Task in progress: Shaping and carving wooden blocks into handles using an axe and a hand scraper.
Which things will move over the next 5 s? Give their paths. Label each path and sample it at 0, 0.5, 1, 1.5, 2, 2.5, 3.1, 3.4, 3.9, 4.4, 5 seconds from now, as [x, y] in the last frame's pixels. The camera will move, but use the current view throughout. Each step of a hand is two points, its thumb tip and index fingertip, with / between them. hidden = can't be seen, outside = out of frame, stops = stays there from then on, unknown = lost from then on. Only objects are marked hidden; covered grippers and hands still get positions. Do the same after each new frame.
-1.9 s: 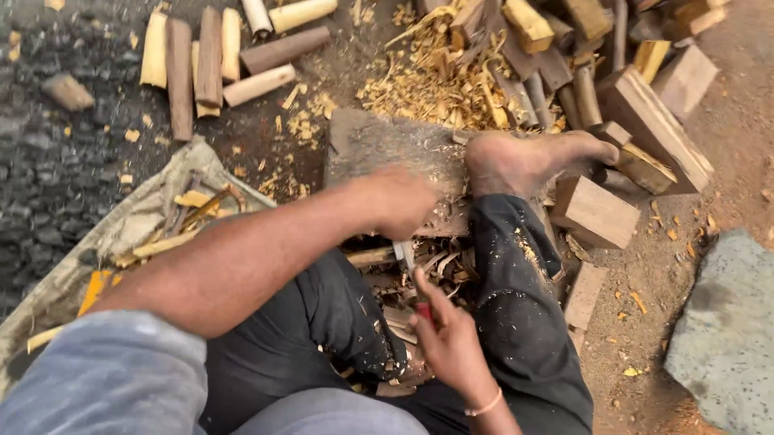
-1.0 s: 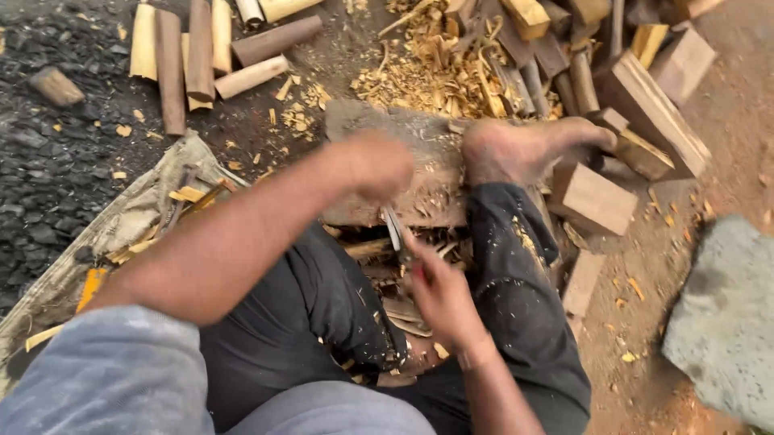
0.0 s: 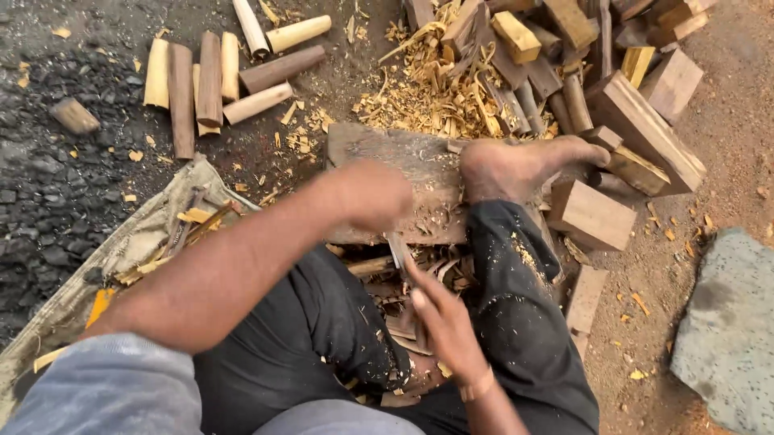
small file with red handle: [408, 273] [418, 287] [411, 265] [401, 246] [410, 272] [414, 299] [413, 282] [408, 278] [408, 265] [407, 260] [401, 254]
left hand: [379, 211]/[377, 218] [387, 222]/[386, 225] [384, 218]/[385, 220] [375, 204]/[373, 208] [383, 217]/[384, 219] [390, 236]/[388, 238] [414, 179]/[401, 181] [403, 226]/[400, 218] [393, 218]/[382, 221] [386, 209]/[381, 211] [387, 211]/[374, 210]
right hand: [413, 295]/[407, 260] [420, 312]/[417, 275] [414, 294]/[411, 255] [407, 283]/[403, 243] [410, 300]/[410, 260] [417, 320]/[416, 279] [415, 318]/[426, 272] [411, 310]/[410, 272] [409, 291]/[410, 255] [403, 289]/[409, 251] [408, 281]/[403, 248]

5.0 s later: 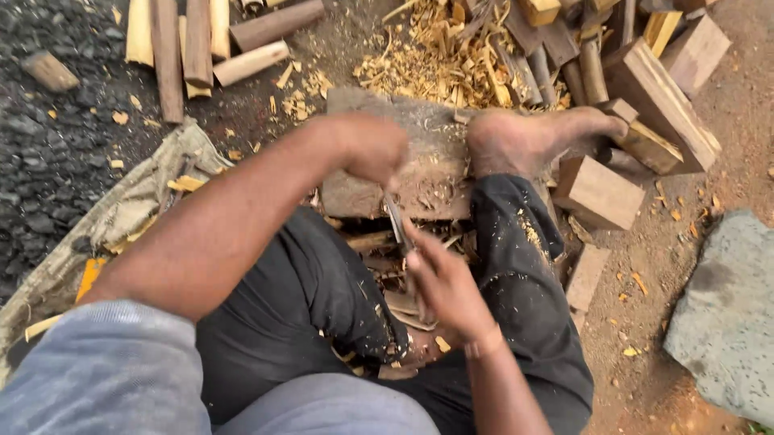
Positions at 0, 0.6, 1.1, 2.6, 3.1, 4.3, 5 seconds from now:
small file with red handle: [404, 237] [407, 245] [414, 253] [401, 230] [415, 256] [407, 259] [405, 246]
left hand: [390, 192]/[376, 192] [385, 196]/[377, 196] [385, 196]/[381, 191] [373, 180]/[365, 186] [384, 186]/[376, 193] [380, 190]/[371, 196] [373, 184]/[369, 189]
right hand: [410, 264]/[405, 230] [411, 276]/[407, 242] [418, 265]/[404, 230] [408, 265]/[405, 224] [416, 285]/[414, 238] [411, 287]/[407, 240] [410, 275]/[405, 230]

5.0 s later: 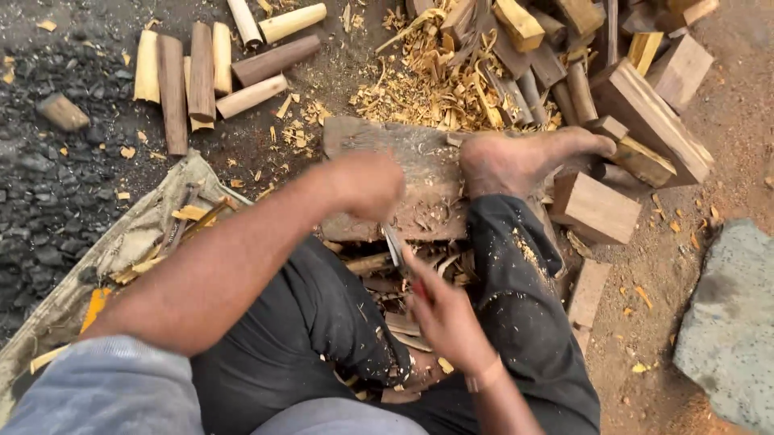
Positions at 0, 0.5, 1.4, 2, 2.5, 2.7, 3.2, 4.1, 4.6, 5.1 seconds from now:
small file with red handle: [406, 263] [416, 265] [403, 241] [405, 271] [401, 252] [402, 266] [390, 238] [395, 244] [405, 263] [388, 232]
left hand: [375, 204]/[371, 208] [377, 207]/[380, 210] [369, 190]/[372, 197] [369, 218]/[369, 219] [378, 198]/[376, 195] [381, 208]/[375, 201] [364, 192]/[364, 196] [368, 194]/[364, 197] [372, 210]/[369, 217] [361, 190]/[356, 197]
right hand: [412, 292]/[407, 248] [420, 302]/[416, 252] [413, 279]/[406, 233] [410, 305]/[404, 260] [399, 278]/[401, 237] [403, 274]/[398, 242] [396, 272]/[394, 233] [398, 273]/[396, 233] [400, 277]/[398, 239] [398, 264]/[396, 226]

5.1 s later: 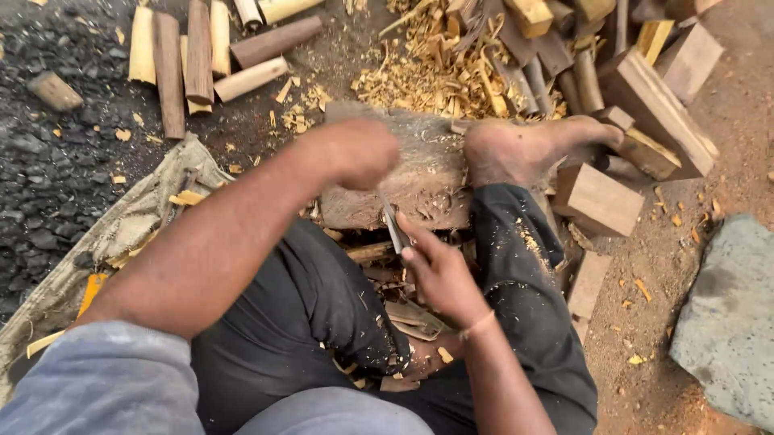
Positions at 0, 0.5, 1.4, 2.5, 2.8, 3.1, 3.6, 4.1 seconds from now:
small file with red handle: [397, 227] [401, 231] [411, 252] [410, 279] [415, 256] [469, 242] [464, 241] [98, 411]
left hand: [368, 185]/[364, 192] [370, 185]/[370, 194] [379, 198]/[380, 205] [381, 209]/[385, 213] [389, 179]/[384, 178] [132, 256]/[110, 248] [108, 401]/[87, 389] [16, 367]/[15, 372]
right hand: [407, 260]/[404, 222] [408, 262]/[401, 226] [417, 279]/[412, 245] [408, 292]/[409, 256] [418, 280]/[421, 247] [451, 279]/[466, 241] [437, 279]/[462, 239] outside

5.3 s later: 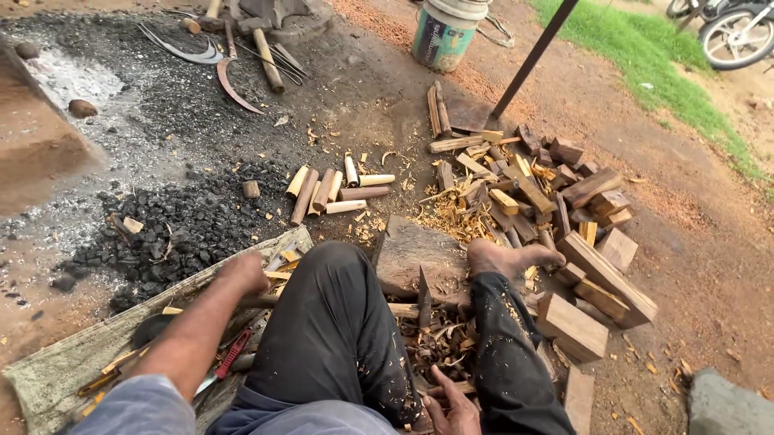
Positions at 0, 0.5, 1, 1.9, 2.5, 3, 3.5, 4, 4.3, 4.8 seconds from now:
long metal file with wooden handle: hidden hidden [435, 223] [409, 316] [398, 321] [396, 309] [394, 311] [393, 303] [388, 275] [389, 278]
left hand: [263, 285]/[254, 270] [237, 193]/[212, 186] [443, 320]/[443, 304] [409, 234]/[403, 235] [379, 250]/[380, 258] [380, 245]/[381, 252] [375, 251]/[376, 250] [376, 241]/[373, 246] [367, 229]/[367, 230] [374, 229]/[374, 232]

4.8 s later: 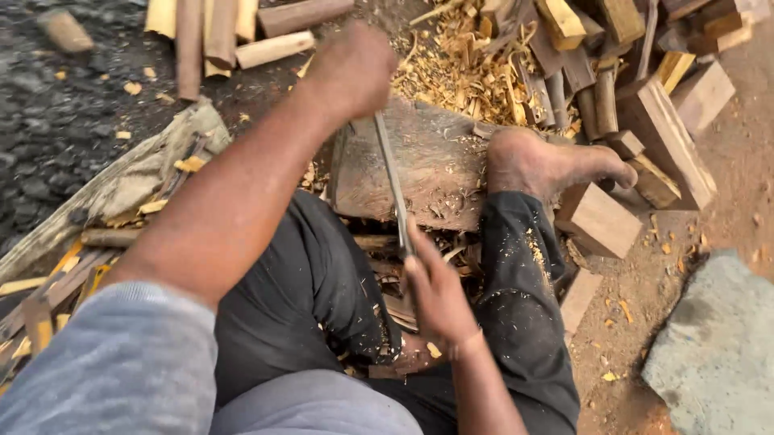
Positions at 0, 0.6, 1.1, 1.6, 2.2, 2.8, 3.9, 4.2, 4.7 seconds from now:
long metal file with wooden handle: [397, 199] [395, 198] [401, 201] [406, 212] [411, 273] [418, 304] [397, 220] [411, 308] [413, 320]
left hand: [374, 105]/[374, 109] [367, 92]/[369, 98] [380, 88]/[381, 98] [389, 114]/[380, 122] [388, 177]/[384, 178] [392, 202]/[382, 202] [393, 127]/[370, 127] [401, 198]/[378, 203] [398, 226]/[385, 219]
right hand: [409, 279]/[415, 239] [402, 270]/[408, 228] [404, 273]/[413, 231] [413, 286]/[421, 249] [413, 357]/[418, 309] [422, 375]/[429, 331] [405, 304]/[406, 260] [415, 373]/[420, 328] [420, 398]/[422, 348]

